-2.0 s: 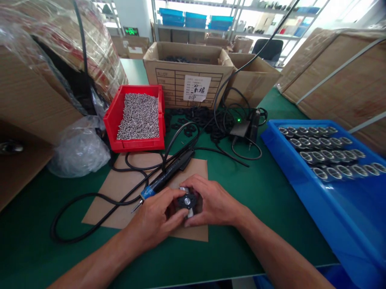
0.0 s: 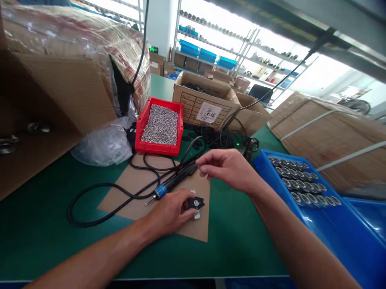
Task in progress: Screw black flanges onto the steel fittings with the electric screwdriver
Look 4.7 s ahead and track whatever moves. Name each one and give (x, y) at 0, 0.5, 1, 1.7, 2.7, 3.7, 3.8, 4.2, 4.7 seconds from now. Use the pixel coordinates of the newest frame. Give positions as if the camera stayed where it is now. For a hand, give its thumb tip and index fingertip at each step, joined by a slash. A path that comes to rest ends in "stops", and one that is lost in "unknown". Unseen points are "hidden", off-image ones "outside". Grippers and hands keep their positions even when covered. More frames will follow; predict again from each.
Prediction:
right hand: (199, 169)/(197, 166) (200, 205)/(200, 202) (187, 151)/(183, 147) (162, 122)/(160, 123) (198, 202)/(198, 200) (147, 130)/(150, 128) (149, 128)/(152, 128) (152, 120)/(153, 122) (194, 181)/(192, 180)

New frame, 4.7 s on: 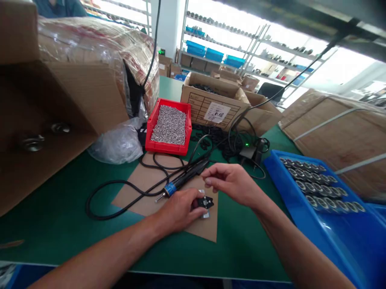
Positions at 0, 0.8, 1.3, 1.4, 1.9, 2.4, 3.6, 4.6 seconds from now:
black and blue electric screwdriver: (186, 177) (186, 177) (186, 177) (186, 177) (186, 173) (181, 157) (169, 153) (166, 167)
steel fitting with black flange: (204, 203) (203, 204) (207, 205) (209, 204) (213, 203) stops
left hand: (203, 211)/(204, 201) (204, 210)/(203, 203) (206, 210)/(206, 201) (206, 210)/(206, 201) (201, 183)/(206, 172) (213, 173)/(208, 159) (204, 162)/(235, 165) (224, 184)/(237, 175)
right hand: (204, 180)/(201, 179) (203, 202)/(206, 196) (205, 204)/(208, 195) (208, 205)/(209, 195) (213, 214)/(209, 198) stops

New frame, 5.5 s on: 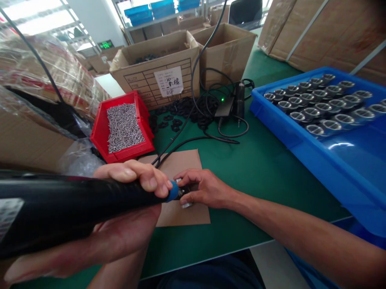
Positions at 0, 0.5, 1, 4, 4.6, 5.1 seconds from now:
black and blue electric screwdriver: (75, 207) (91, 204) hidden (155, 186) stops
steel fitting with black flange: (183, 193) (184, 193) (185, 193) hidden (334, 149) (334, 149)
right hand: (180, 206)/(177, 190) (181, 206)/(177, 189) (180, 206)/(177, 190) (174, 201)/(168, 204) (171, 248)/(159, 193) (186, 221)/(172, 196)

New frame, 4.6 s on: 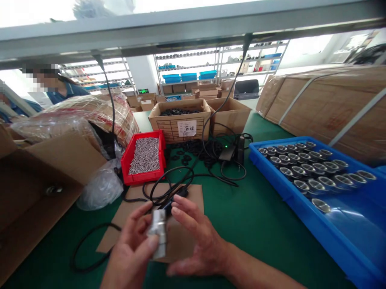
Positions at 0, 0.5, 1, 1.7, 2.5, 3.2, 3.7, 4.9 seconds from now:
steel fitting: hidden (185, 229) (190, 229) (191, 221) (187, 233) (185, 228) (184, 229) (176, 230)
black flange: hidden hidden hidden (186, 219) (186, 225) (185, 224) (184, 224) (177, 227)
right hand: (171, 270)/(174, 211) (184, 252)/(176, 223) (194, 246)/(179, 220) (182, 233)/(188, 216) (183, 246)/(180, 213) (182, 245)/(181, 213) (182, 252)/(179, 214) (139, 153)/(140, 154)

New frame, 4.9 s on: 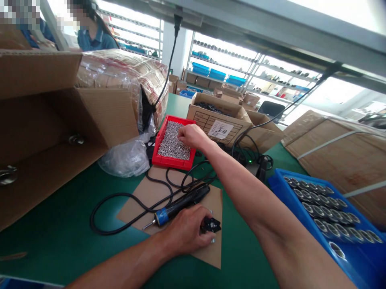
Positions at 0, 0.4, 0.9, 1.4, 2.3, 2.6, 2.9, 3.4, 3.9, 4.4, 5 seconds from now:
right hand: (182, 138)/(180, 139) (219, 184)/(217, 181) (222, 229)/(221, 226) (219, 197)/(217, 187) (182, 137)/(182, 137) (190, 138)/(188, 139) (222, 176)/(217, 173) (218, 224)/(218, 222) (217, 210)/(218, 205) (180, 149)/(178, 145) (189, 140)/(184, 140)

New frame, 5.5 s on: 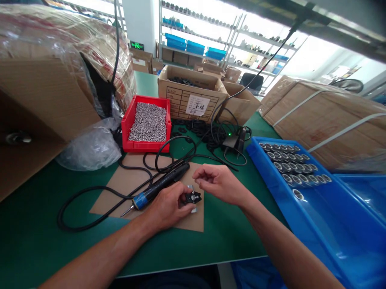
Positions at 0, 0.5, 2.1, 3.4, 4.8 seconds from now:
black and blue electric screwdriver: (162, 184) (162, 184) (160, 159) (173, 170) (175, 175)
steel fitting: (192, 200) (193, 201) (198, 198) stops
black flange: (193, 197) (192, 198) (197, 195) (199, 194) (201, 194)
left hand: (192, 205)/(191, 196) (192, 203)/(189, 199) (186, 172)/(182, 161) (220, 207)/(218, 176) (218, 205)/(217, 172)
right hand: (199, 182)/(193, 181) (190, 199)/(191, 195) (196, 207)/(193, 190) (195, 205)/(193, 191) (194, 206)/(194, 193)

